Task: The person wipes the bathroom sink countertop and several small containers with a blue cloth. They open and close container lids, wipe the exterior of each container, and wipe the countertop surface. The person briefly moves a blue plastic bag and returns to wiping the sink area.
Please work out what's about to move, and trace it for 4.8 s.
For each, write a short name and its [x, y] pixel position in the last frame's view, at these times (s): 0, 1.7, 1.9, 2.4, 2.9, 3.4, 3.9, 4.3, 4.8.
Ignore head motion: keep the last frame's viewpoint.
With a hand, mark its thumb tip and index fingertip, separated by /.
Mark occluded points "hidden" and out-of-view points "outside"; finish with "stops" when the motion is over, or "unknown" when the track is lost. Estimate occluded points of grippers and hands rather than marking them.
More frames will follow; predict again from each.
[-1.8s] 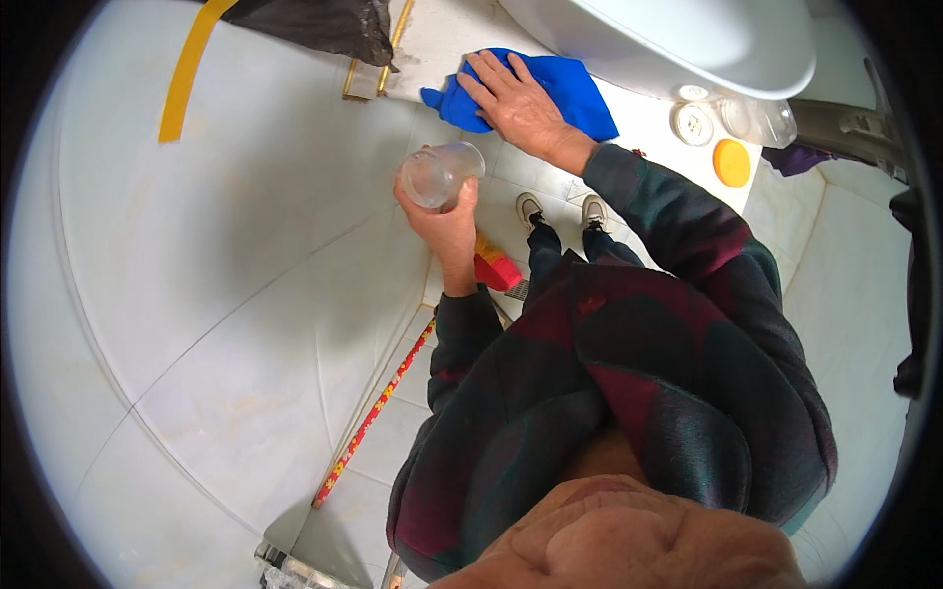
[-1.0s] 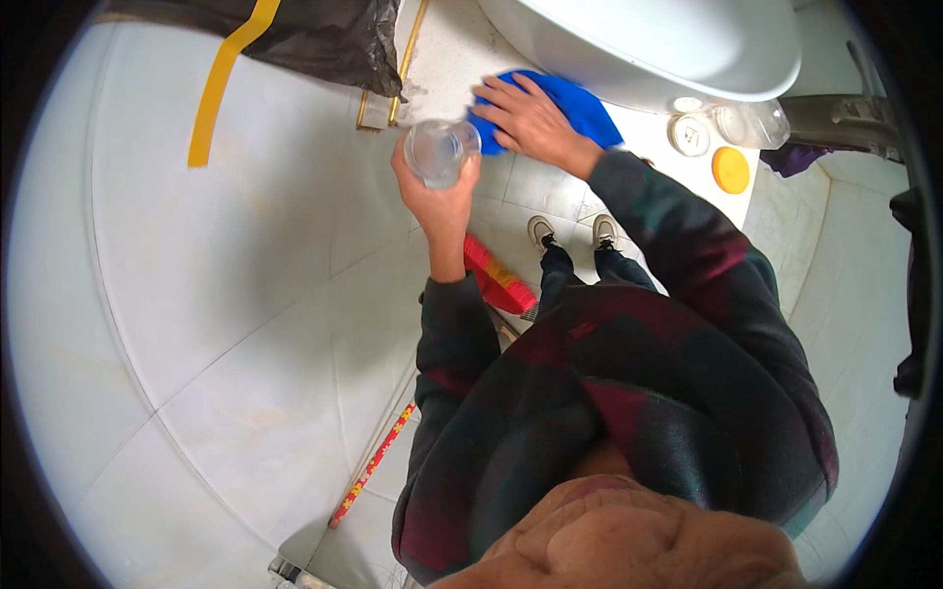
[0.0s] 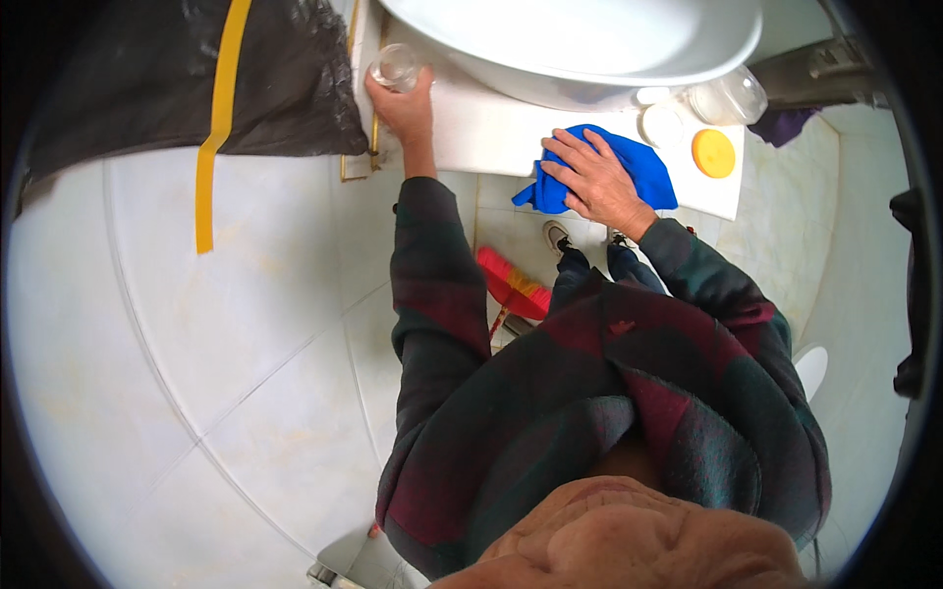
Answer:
blue cloth: [604, 172] [768, 124] [763, 140] [679, 138] [640, 171] [651, 196] [637, 212] [621, 190] [625, 185]
clear plastic jar with white label: [726, 97] [727, 106] [714, 139] [662, 178] [534, 142] [523, 146] [598, 164] [600, 159] [607, 157]
left hand: [426, 68]/[372, 65] [728, 140]/[696, 77] [726, 164]/[687, 97] [664, 211]/[617, 123] [488, 161]/[516, 116] [477, 157]/[510, 124] [573, 178]/[555, 133] [574, 173]/[557, 132] [584, 172]/[567, 129]
right hand: [570, 195]/[547, 165] [774, 128]/[770, 106] [767, 143]/[769, 122] [679, 111]/[653, 98] [634, 136]/[613, 121] [641, 170]/[622, 155] [628, 182]/[615, 161] [644, 209]/[635, 163] [638, 176]/[628, 161]

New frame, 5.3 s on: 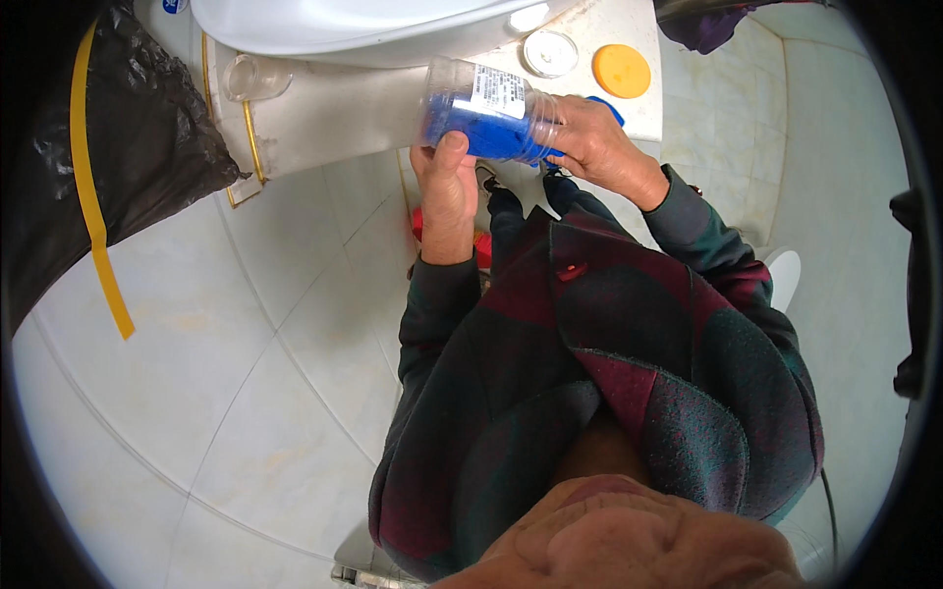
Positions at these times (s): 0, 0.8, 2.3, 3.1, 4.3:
blue cloth: [494, 133] [502, 143] [578, 135] [584, 149] [563, 178]
clear plastic jar with white label: [489, 112] [500, 121] [414, 126] [296, 110] [379, 139]
left hand: [457, 132]/[443, 89] [475, 153]/[460, 92] [347, 157]/[401, 96] [328, 103]/[262, 122] [303, 178]/[378, 102]
right hand: [541, 149]/[525, 131] [537, 171]/[521, 145] [602, 145]/[586, 124] [610, 158]/[596, 143] [578, 187]/[566, 174]

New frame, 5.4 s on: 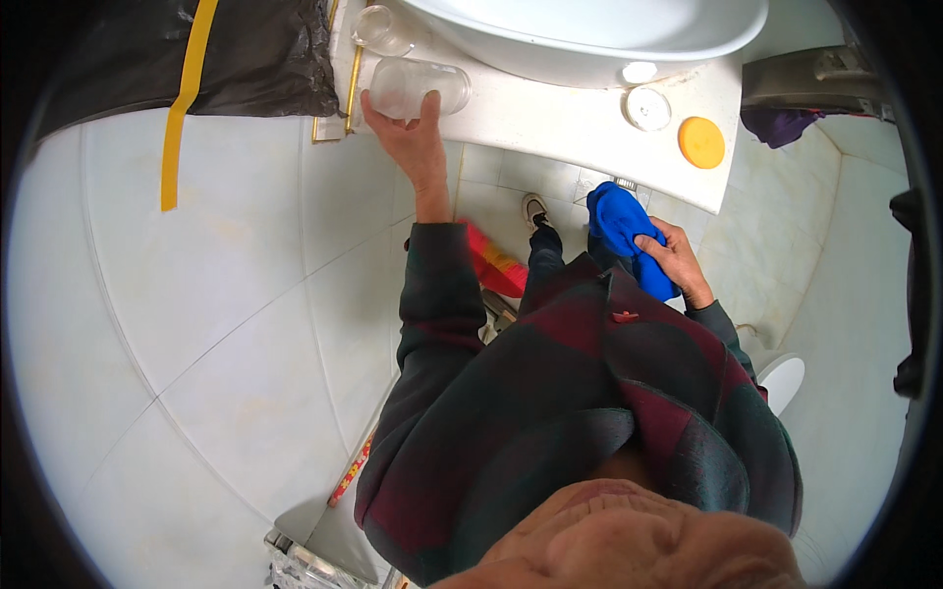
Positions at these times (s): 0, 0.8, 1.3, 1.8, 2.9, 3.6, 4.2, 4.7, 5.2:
blue cloth: [628, 231] [586, 202] [583, 215] [590, 207] [592, 199] [611, 202] [582, 183] [562, 180] [562, 181]
clear plastic jar with white label: [418, 88] [514, 212] [506, 208] [518, 195] [510, 199] [537, 174] [545, 164] [556, 173] [557, 176]
yellow jar lid: [701, 143] [701, 143] [700, 141] [763, 173] [654, 199] [673, 194] [613, 182] [623, 183] [622, 190]
left hand: [436, 93]/[366, 90] [480, 194]/[528, 174] [461, 189]/[519, 170] [476, 187]/[527, 161] [538, 177]/[569, 152] [492, 168]/[552, 130] [511, 187]/[543, 138] [525, 208]/[521, 148] [529, 201]/[529, 147]
right hand: [637, 239]/[629, 229] [594, 232]/[584, 190] [677, 162]/[704, 122] [790, 189]/[751, 135] [676, 202]/[651, 164] [666, 219]/[683, 156] [589, 230]/[632, 143] [613, 206]/[629, 139] [615, 221]/[620, 141]

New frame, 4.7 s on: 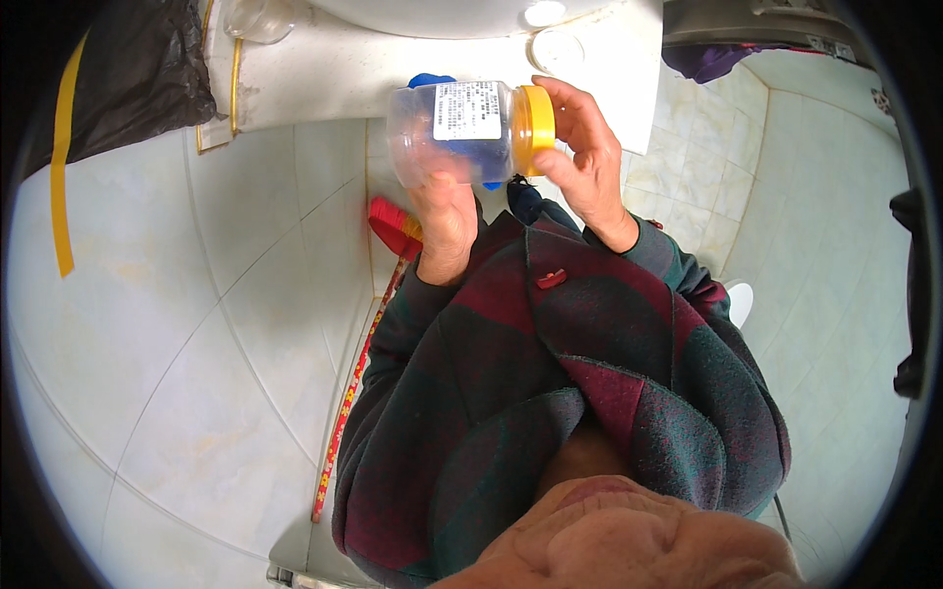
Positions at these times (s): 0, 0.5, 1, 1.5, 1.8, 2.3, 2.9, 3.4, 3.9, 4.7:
blue cloth: [463, 138] [463, 139] [463, 142] [453, 160] [441, 161] [424, 166] [412, 186] [435, 197] [442, 168] [468, 168]
clear plastic jar with white label: [457, 133] [459, 135] [463, 137] [447, 153] [443, 152] [356, 92] [337, 72] [324, 60] stops
yellow jar lid: [533, 131] [534, 139] [534, 141] [510, 160] [505, 153] [398, 75] [293, 55] [303, 51] stops
gold-rimmed bottle lid: [557, 52] [557, 52] [557, 52] [557, 52] [557, 52] [557, 52] [557, 52] [556, 50] [546, 62] [508, 141]
left hand: [423, 177]/[413, 111] [427, 168]/[423, 109] [441, 175]/[425, 109] [422, 183]/[415, 123] [422, 184]/[413, 128] [413, 169]/[395, 144] [384, 178]/[376, 159] [388, 167]/[401, 159] [400, 148]/[407, 126] [459, 135]/[441, 115]
right hand: [524, 158]/[535, 82] [529, 174]/[525, 86] [532, 164]/[518, 100] [506, 206]/[506, 107] [501, 166]/[486, 114] [416, 97]/[371, 31] [314, 71]/[279, 30] [558, 92]/[567, 68] [529, 79]/[554, 35] [540, 104]/[483, 115]

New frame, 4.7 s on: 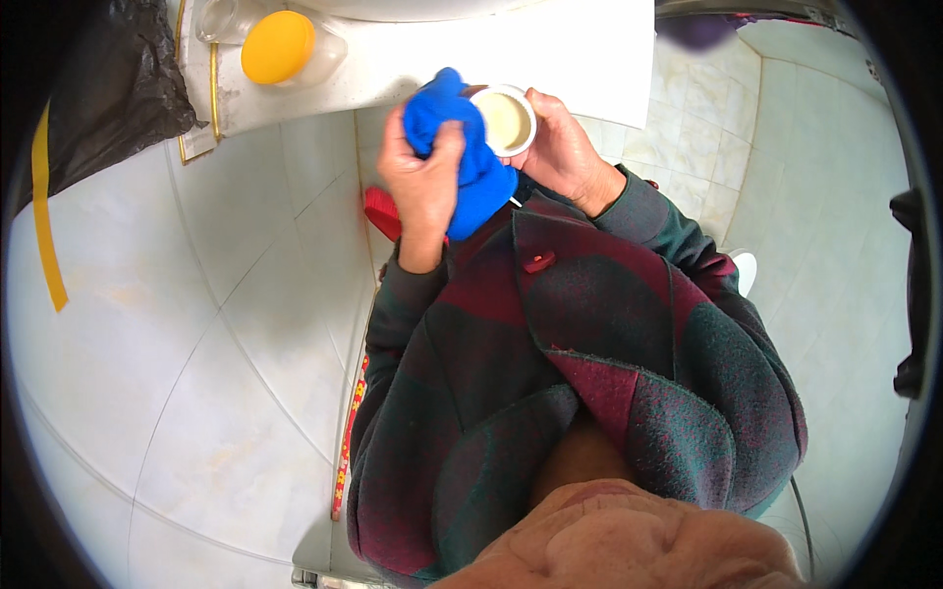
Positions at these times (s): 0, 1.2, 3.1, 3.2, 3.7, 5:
blue cloth: [461, 152] [295, 161] [430, 255] [434, 255] [444, 257] [442, 243]
clear glass bottle: [228, 18] [228, 18] [406, 165] [407, 163] [416, 165] [423, 153]
gold-rimmed bottle lid: [501, 121] [524, 84] [464, 140] [462, 142] [458, 143] [467, 131]
left hand: [449, 118]/[428, 99] [244, 145]/[232, 127] [365, 194]/[397, 152] [370, 191]/[402, 151] [401, 194]/[395, 153] [399, 178]/[415, 143]
right hand: [532, 81]/[472, 95] [551, 63]/[511, 62] [481, 168]/[456, 93] [480, 171]/[453, 95] [474, 169]/[450, 94] [499, 177]/[474, 75]

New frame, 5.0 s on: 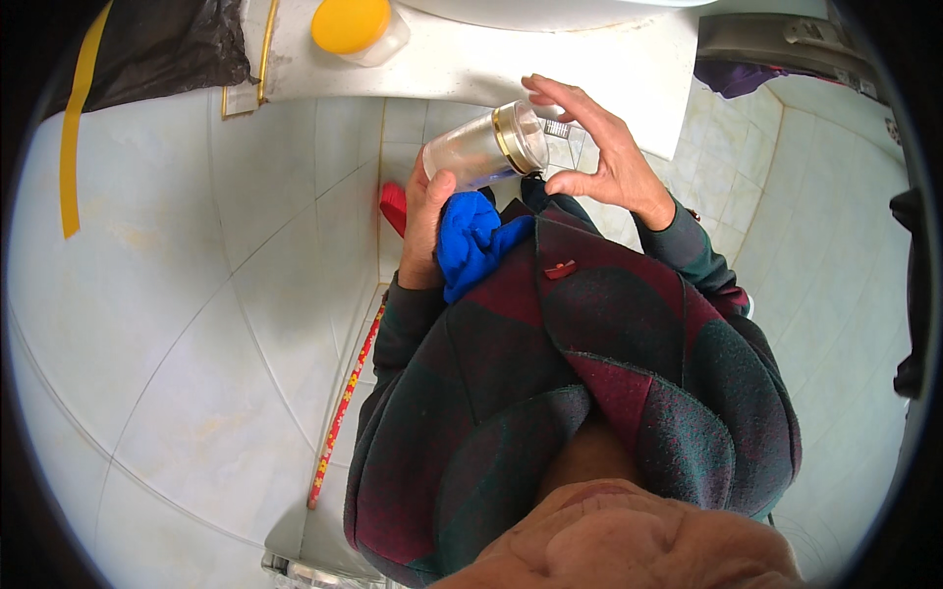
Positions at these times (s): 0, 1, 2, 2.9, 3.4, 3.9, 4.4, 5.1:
blue cloth: [476, 240] [478, 234] [443, 223] [399, 161] [520, 226] [602, 215] [629, 186] [720, 160]
clear glass bottle: [473, 150] [481, 156] [445, 125] [504, 138] [631, 237] [703, 273] [708, 274] hidden
clear plastic jar with white label: [370, 34] [370, 34] [370, 34] [388, 108] [581, 201] [681, 245] [697, 231] [762, 214]
yellow jar lid: [351, 22] [351, 22] [351, 22] [388, 81] [622, 195] [712, 253] [725, 242] [786, 222]
gold-rimmed bottle lid: [522, 137] [532, 145] [477, 83] [503, 93] hidden hidden hidden hidden
left hand: [449, 170]/[462, 141] [465, 177]/[463, 137] [413, 157]/[399, 117] [421, 118]/[391, 72] [567, 217]/[565, 154] [664, 256]/[670, 212] [678, 243]/[684, 204] [743, 220]/[745, 188]
right hand: [547, 184]/[535, 86] [538, 195]/[537, 98] [455, 92]/[437, 54] [479, 119]/[456, 45] [615, 216]/[609, 157] [686, 260]/[692, 214] [692, 255]/[704, 203] [753, 233]/[765, 193]

